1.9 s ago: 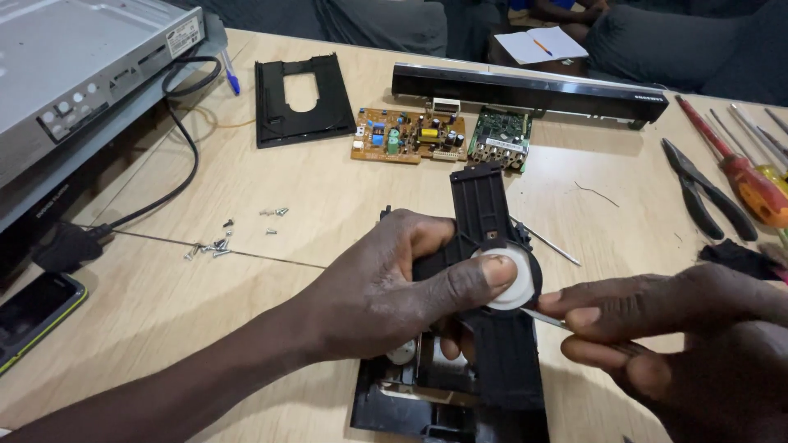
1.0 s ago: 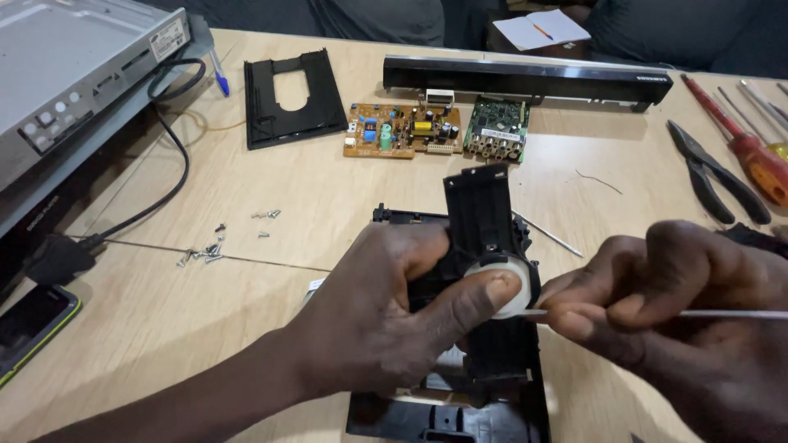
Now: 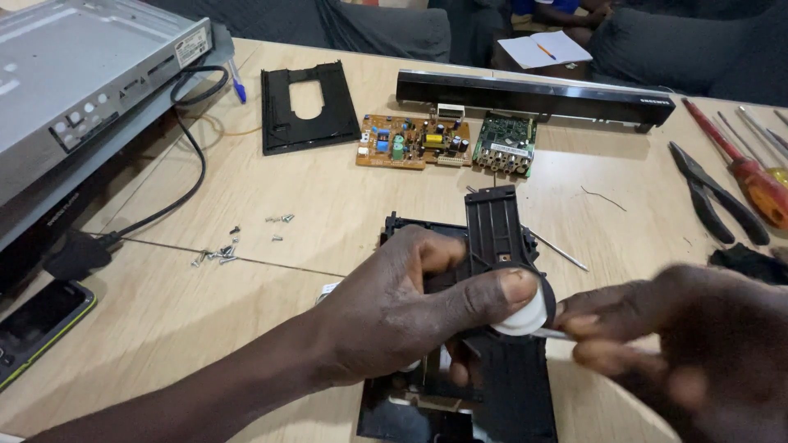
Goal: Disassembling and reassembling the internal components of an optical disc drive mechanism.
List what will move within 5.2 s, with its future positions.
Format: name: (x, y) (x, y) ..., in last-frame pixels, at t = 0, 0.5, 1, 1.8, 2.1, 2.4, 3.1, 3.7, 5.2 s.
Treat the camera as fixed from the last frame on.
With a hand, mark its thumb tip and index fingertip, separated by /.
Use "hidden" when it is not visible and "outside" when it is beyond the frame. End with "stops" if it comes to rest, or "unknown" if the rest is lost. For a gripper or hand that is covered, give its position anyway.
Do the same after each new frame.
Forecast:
black plastic clamp bracket with white disc: (512, 305) (496, 295) (501, 302) (497, 313) (500, 330) (497, 319) (476, 260) (456, 226) (482, 268)
thin metal rod: (603, 345) (603, 352) (587, 360) (550, 348) (663, 334) (567, 354) (458, 398) hidden hidden
thin metal rod: (550, 247) (550, 247) (550, 247) (550, 247) (550, 247) (550, 247) (550, 247) (550, 247) (562, 337)
left hand: (524, 280)/(528, 319) (507, 252)/(493, 314) (510, 263)/(485, 315) (517, 285)/(441, 307) (522, 300)/(454, 328) (517, 286)/(448, 311) (481, 233)/(478, 276) (461, 210)/(463, 241) (490, 244)/(479, 289)
right hand: (614, 358)/(603, 336) (599, 364)/(588, 338) (563, 362)/(581, 368) (557, 356)/(594, 341) (555, 349)/(656, 348) (606, 378)/(606, 344) (509, 330)/(514, 316) (629, 223)/(628, 216) (555, 353)/(583, 375)

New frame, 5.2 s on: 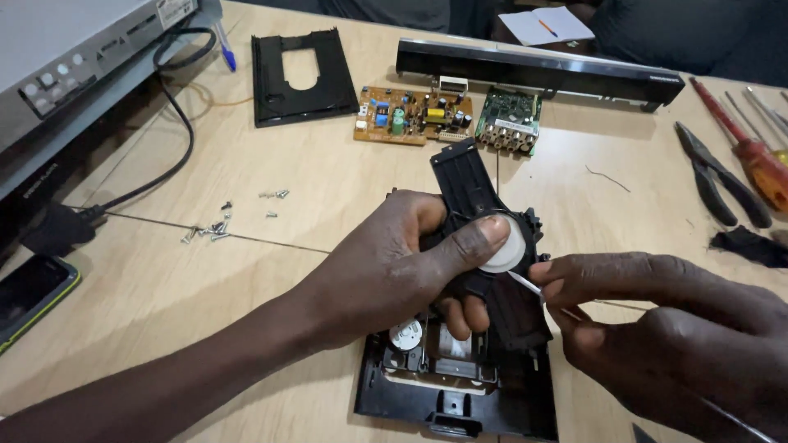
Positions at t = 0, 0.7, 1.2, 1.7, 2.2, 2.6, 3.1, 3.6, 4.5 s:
black plastic clamp bracket with white disc: (495, 247) (500, 259) (504, 276) (511, 304) (515, 283) (543, 232) (590, 328) (537, 238) (557, 243)
thin metal rod: (579, 320) (572, 315) (616, 318) (665, 321) (678, 344) (752, 251) outside outside (632, 370)
left hand: (506, 223)/(490, 269) (522, 249)/(484, 279) (527, 262)/(444, 272) (535, 283)/(451, 288) (526, 260)/(498, 302) (519, 233)/(490, 266) (612, 336)/(563, 340) (558, 233)/(556, 228) (566, 235)/(584, 214)
right hand: (569, 335)/(598, 358) (560, 314)/(586, 366) unknown

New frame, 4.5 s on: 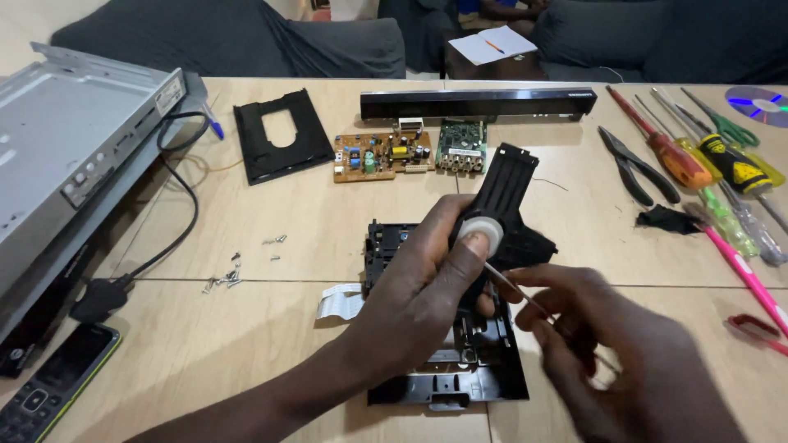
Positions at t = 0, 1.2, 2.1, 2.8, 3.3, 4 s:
black plastic clamp bracket with white disc: (485, 239) (473, 236) (459, 229) (477, 236) (474, 243) (459, 244)
thin metal rod: (549, 317) (509, 256) (472, 247) (491, 256) (477, 263) (494, 252)
left hand: (485, 233)/(504, 215) (472, 228)/(496, 221) (464, 229)/(471, 242) (465, 227)/(470, 265) (463, 244)/(469, 262) (451, 230)/(440, 250)
right hand: (542, 329)/(519, 275) (511, 269)/(491, 280) (497, 306)/(491, 264) (472, 268)/(530, 284) (488, 276)/(531, 293) (473, 278)/(496, 280)

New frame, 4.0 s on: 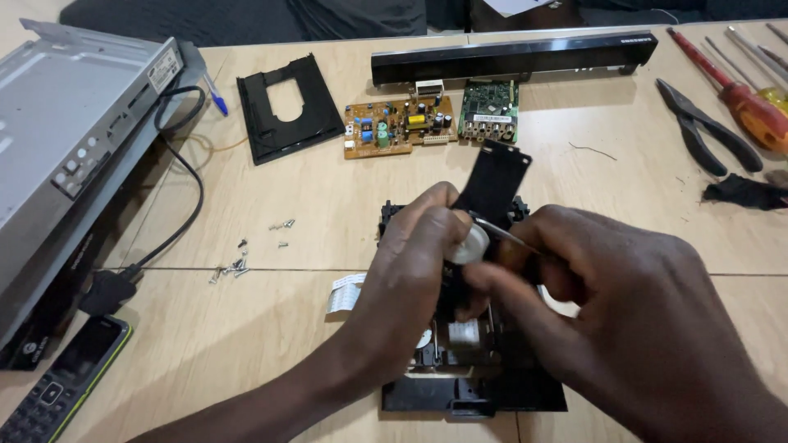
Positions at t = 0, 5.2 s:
black plastic clamp bracket with white disc: (473, 234) (505, 226)
thin metal rod: (517, 241) (540, 258)
left hand: (463, 217)/(450, 241) (497, 214)/(503, 228)
right hand: (491, 272)/(519, 274) (615, 310)/(594, 286)

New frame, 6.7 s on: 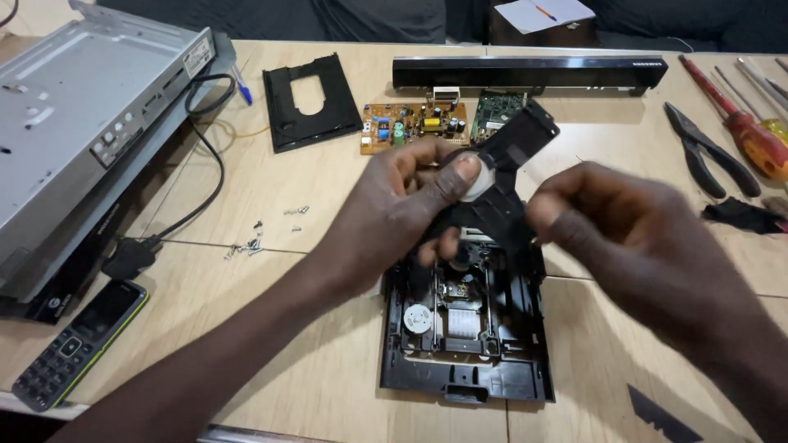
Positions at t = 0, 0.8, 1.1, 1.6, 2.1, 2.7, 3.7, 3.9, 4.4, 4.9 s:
black plastic clamp bracket with white disc: (478, 182) (464, 263) (467, 265) (469, 269) (467, 270) (467, 271) (487, 226) (488, 221) (511, 229) (580, 153)
thin metal rod: (544, 209) (531, 233) (551, 232) (549, 237) (549, 237) (552, 242) (591, 225) (590, 210) (583, 212) (629, 249)
left hand: (476, 165)/(482, 173) (462, 209)/(461, 222) (451, 205)/(446, 219) (410, 232)/(413, 229) (414, 274)/(419, 249) (418, 263)/(409, 261) (457, 230)/(465, 230) (461, 230)/(463, 229) (468, 232)/(475, 207) (270, 54)/(291, 74)
right hand: (535, 212)/(534, 224) (518, 290)/(501, 234) (518, 294)/(506, 250) (523, 298)/(513, 260) (520, 302)/(510, 257) (523, 300)/(512, 259) (558, 220)/(552, 278) (569, 214)/(531, 229) (550, 249)/(531, 236) (623, 160)/(603, 159)

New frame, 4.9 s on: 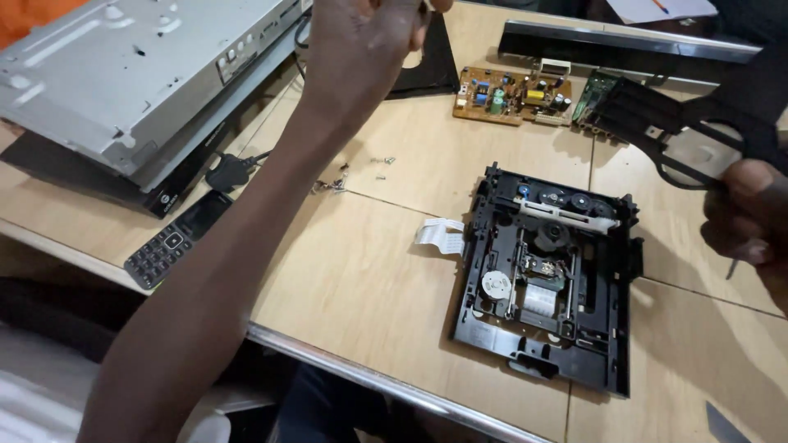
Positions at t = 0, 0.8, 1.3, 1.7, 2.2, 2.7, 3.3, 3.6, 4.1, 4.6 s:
black plastic clamp bracket with white disc: (702, 153) (583, 228) (593, 272) (575, 270) (579, 267) (582, 261) (652, 210) (671, 217) (600, 227) (611, 233)
thin metal rod: (734, 265) (691, 286) (655, 304) (661, 332) (687, 338) (697, 332) outside outside (787, 283) (753, 288)
left hand: outside/(436, 12) (494, 270)/(478, 244) (529, 321)/(503, 250) (522, 319)/(507, 261) (507, 310)/(494, 250) (517, 328)/(493, 251) (643, 276)/(608, 235) (652, 243)/(634, 235) (585, 191)/(585, 197) (614, 193)/(604, 202)
right hand: (757, 167)/(728, 163) (648, 249)/(675, 236) (624, 291)/(622, 273) (615, 309)/(594, 270) (611, 314)/(599, 269) (614, 306)/(612, 251) (719, 249)/(666, 274) (697, 266)/(666, 272) (722, 234)/(735, 175) (660, 274)/(657, 214)

